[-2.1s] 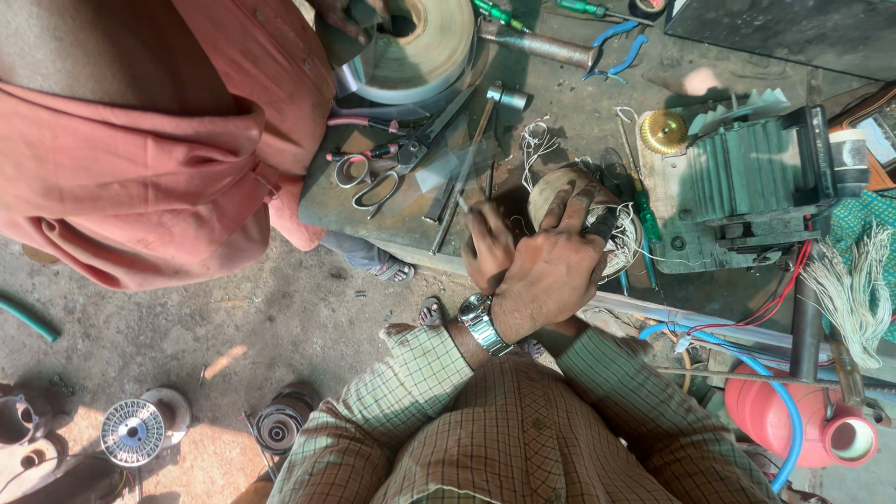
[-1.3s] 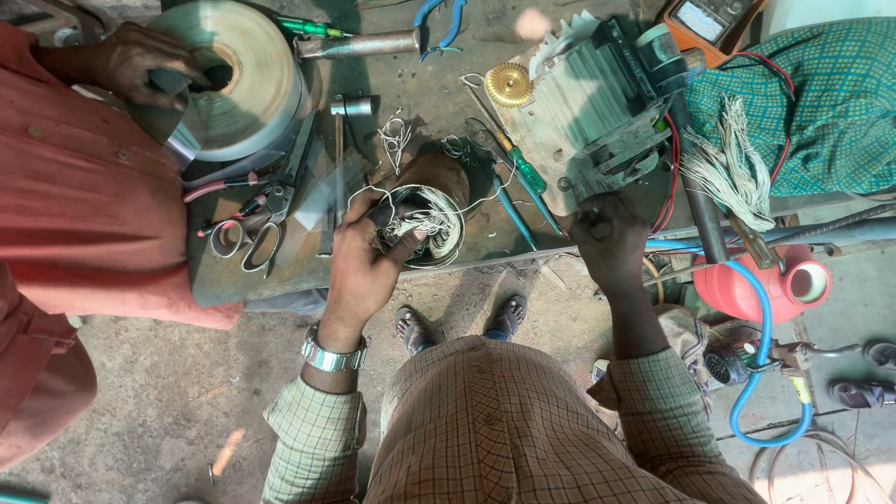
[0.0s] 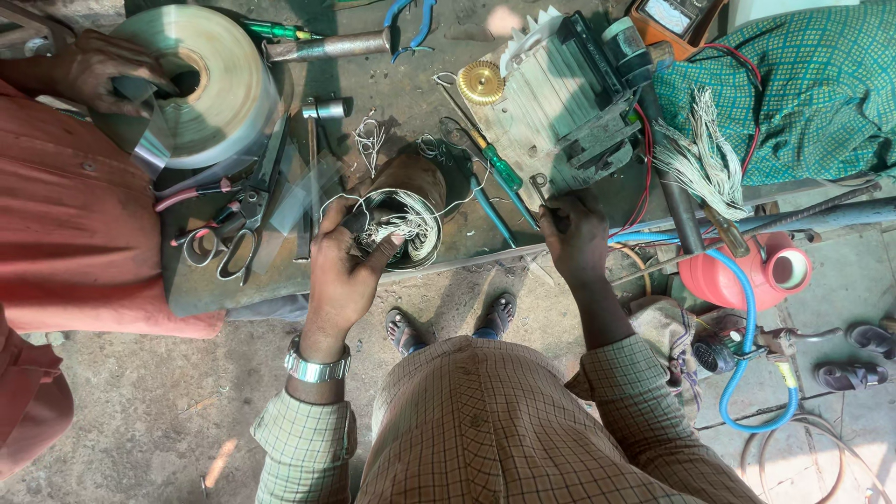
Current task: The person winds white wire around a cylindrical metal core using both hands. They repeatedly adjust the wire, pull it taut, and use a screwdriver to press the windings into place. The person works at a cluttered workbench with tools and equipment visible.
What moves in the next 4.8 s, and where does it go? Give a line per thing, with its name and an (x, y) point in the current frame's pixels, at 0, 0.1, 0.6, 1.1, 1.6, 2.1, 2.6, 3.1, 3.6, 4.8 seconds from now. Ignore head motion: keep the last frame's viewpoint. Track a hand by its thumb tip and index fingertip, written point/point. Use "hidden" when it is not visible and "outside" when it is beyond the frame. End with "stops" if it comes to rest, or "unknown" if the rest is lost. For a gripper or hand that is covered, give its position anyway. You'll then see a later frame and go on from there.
cylindrical metal stator core with white wire windings: (402, 213) (402, 212) (402, 216) (403, 212) (413, 207) (415, 209) (415, 218) (416, 217) (420, 208) (412, 203)
small metal rod tool: (540, 197) (537, 194) (520, 162) stops
left hand: (402, 239)/(390, 217) (402, 239)/(390, 217) (402, 241)/(389, 218) (405, 237)/(390, 208) (425, 243)/(395, 214) (417, 256)/(401, 234) (426, 263)/(405, 255) (436, 241)/(421, 222) (417, 220)/(397, 196) (402, 236)/(385, 240)
right hand: (541, 211)/(551, 204) (544, 212)/(550, 204) (532, 184)/(531, 178) (538, 181)/(538, 170) (497, 230)/(506, 203) (424, 249)/(450, 181) (429, 232)/(437, 189) (445, 226)/(448, 188) (454, 206)/(448, 180) (420, 234)/(424, 181)

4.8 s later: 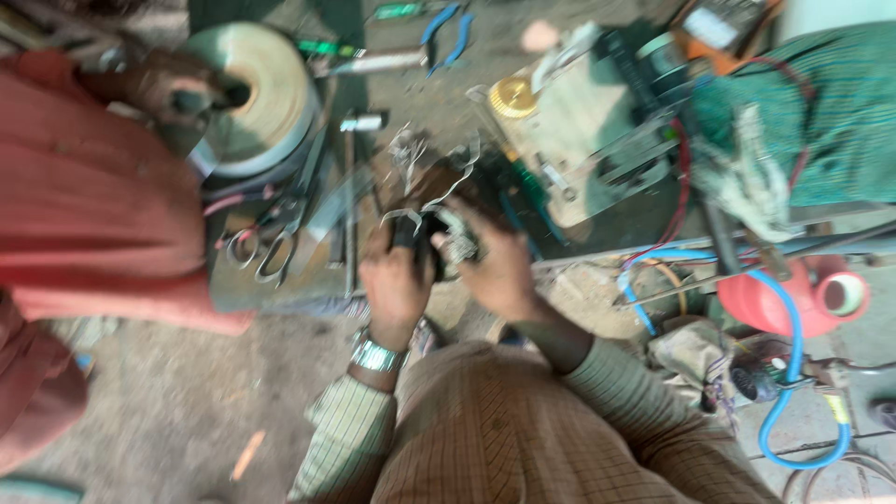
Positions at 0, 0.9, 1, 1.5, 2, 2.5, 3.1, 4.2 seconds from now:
left hand: (427, 249)/(411, 252) (429, 254)/(415, 250) (428, 260)/(415, 249) (421, 273)/(409, 218) (428, 258)/(420, 217) (411, 262)/(400, 216) (430, 272)/(431, 259) (435, 242)/(434, 240)
right hand: (444, 248)/(450, 196) (449, 268)/(453, 213) (446, 259)/(453, 213) (445, 292)/(441, 226) (442, 299)/(433, 231) (433, 258)/(428, 217) (460, 265)/(455, 235) (456, 322)/(454, 280)

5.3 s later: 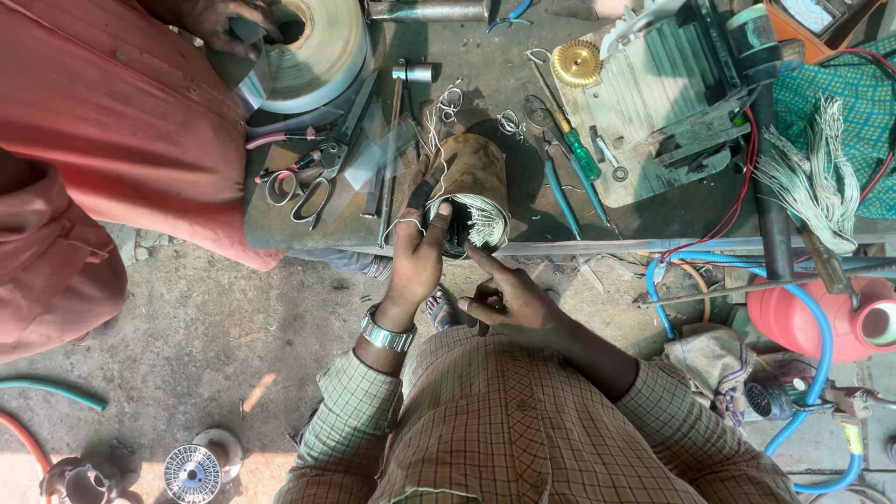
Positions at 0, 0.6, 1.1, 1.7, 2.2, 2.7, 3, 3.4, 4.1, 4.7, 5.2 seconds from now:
cylindrical metal stator core with white wire windings: (468, 193) (473, 194) (471, 194) (467, 193) (466, 212) (465, 209) (490, 187) (489, 176) (492, 175) (440, 169) (452, 197)
green-handled screwdriver: outside outside outside outside outside outside outside outside outside outside (686, 49)
left hand: (447, 204)/(438, 167) (455, 218)/(445, 168) (450, 220)/(447, 184) (441, 213)/(439, 181) (440, 228)/(430, 187) (424, 218)/(433, 181) (400, 190)/(405, 163) (556, 226)/(540, 149) (496, 206)/(515, 159) (449, 211)/(465, 146) (447, 254)/(471, 154)
right hand: (466, 307)/(468, 244) (479, 294)/(477, 234) (470, 285)/(473, 228) (485, 301)/(475, 250) (506, 193)/(511, 176) (503, 199)/(498, 205) (528, 178)/(520, 184) (548, 165)/(542, 166) outside unknown

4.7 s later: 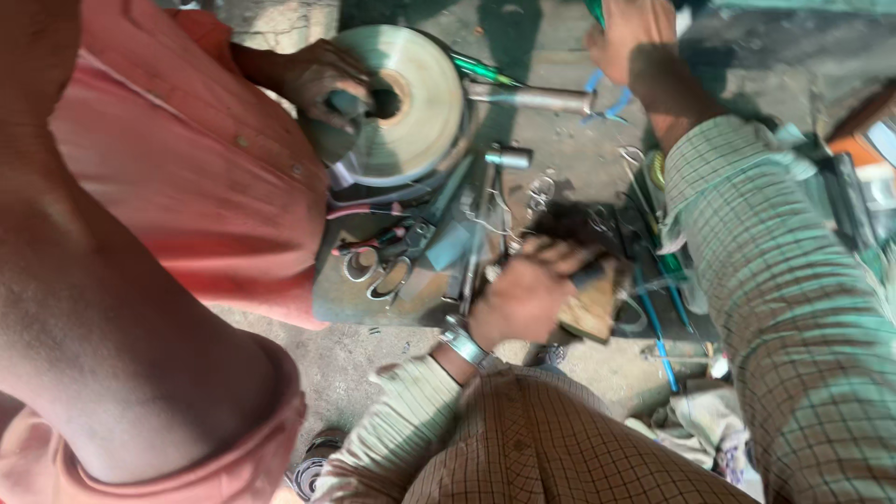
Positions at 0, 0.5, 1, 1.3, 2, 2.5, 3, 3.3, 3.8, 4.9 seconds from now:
cylindrical metal stator core with white wire windings: (567, 291) (592, 332) (628, 336) (649, 344) (667, 337) (639, 351) (607, 345) (605, 343) (625, 349) (628, 351)
green-handled screwdriver: (708, 137) outside (733, 420) (660, 368) (645, 368) (596, 346) (598, 348) (599, 348) (601, 350) (615, 374)
left hand: (575, 336)/(599, 274) (576, 386)/(622, 296) (597, 379)/(655, 302) (623, 392)/(685, 329) (693, 370)/(711, 352) (649, 358)/(660, 337) (633, 368)/(643, 347) (631, 365)/(637, 342) (650, 372)/(651, 347) (656, 380)/(655, 353)

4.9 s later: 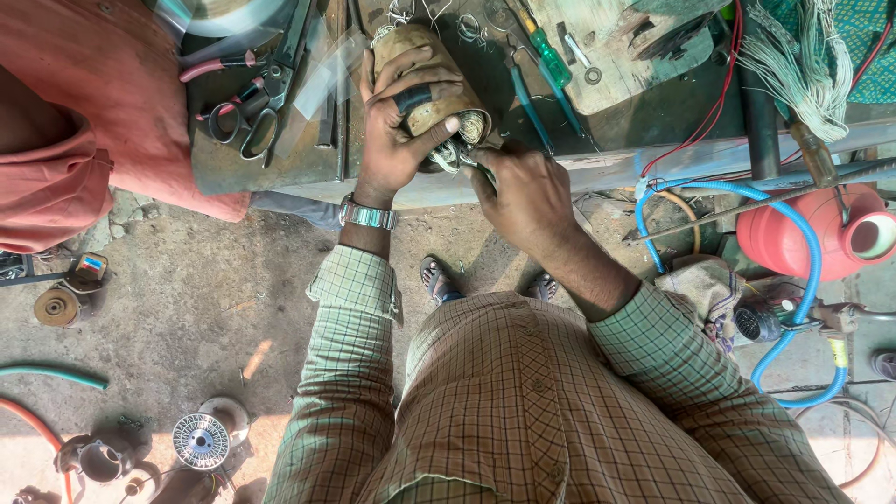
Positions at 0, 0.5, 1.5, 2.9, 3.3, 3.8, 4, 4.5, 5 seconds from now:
cylindrical metal stator core with white wire windings: (427, 92) (444, 103) (440, 123) (448, 136) (448, 134) (441, 135) (443, 141) (439, 110) (434, 103)
green-handled screwdriver: (479, 169) (477, 174) (473, 184) (468, 180) (468, 178) (490, 207) (503, 216) (496, 218) (485, 191)
left hand: (465, 122)/(460, 92) (485, 156)/(481, 121) (470, 129)/(457, 95) (461, 95)/(451, 69) (460, 93)/(447, 70) (444, 82)/(433, 73) (473, 138)/(461, 121) (501, 156)/(488, 119) (471, 91)/(444, 67)
right hand: (477, 175)/(475, 160) (483, 199)/(471, 172) (478, 203)/(463, 168) (473, 209)/(468, 170) (477, 203)/(468, 175) (481, 211)/(482, 197) (493, 216)/(498, 207) (483, 219)/(488, 214) (467, 187)/(470, 172)

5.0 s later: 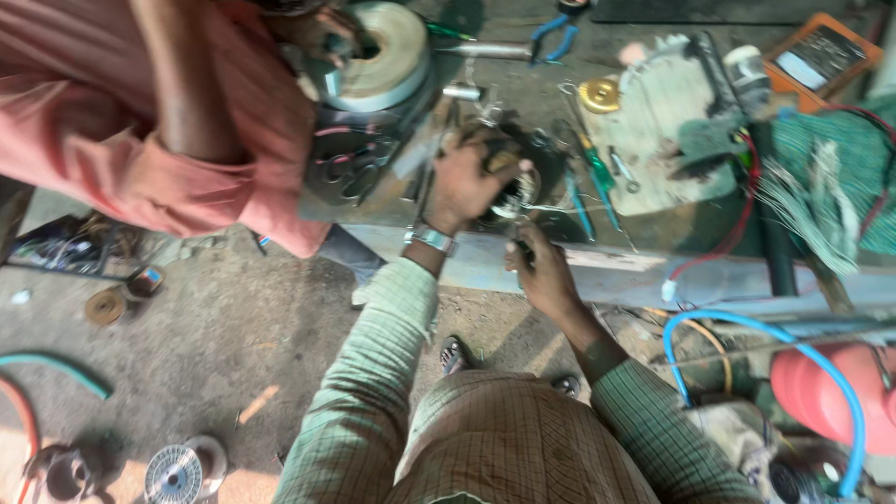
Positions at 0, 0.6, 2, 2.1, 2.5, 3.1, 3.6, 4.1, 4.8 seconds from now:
cylindrical metal stator core with white wire windings: (498, 174) (492, 169) (484, 182) (482, 183) (482, 186) (483, 180) (479, 180) (485, 180) (508, 160)
green-handled screwdriver: (524, 249) (544, 207) (547, 174) stops
left hand: (528, 169)/(510, 152) (490, 146)/(484, 147) (518, 211)/(520, 198) (515, 208)/(518, 192) (511, 182)/(504, 136) (502, 189)/(508, 159) (491, 195)/(503, 150) (515, 178)/(440, 146) (537, 163)/(480, 147)
right hand: (509, 247)/(514, 236) (530, 216)/(533, 186) (535, 254)/(536, 248) (557, 240)/(559, 236) (564, 242)/(568, 238) (565, 251)/(568, 248) (570, 260)/(581, 252) (510, 233)/(505, 235) (531, 208)/(525, 209)

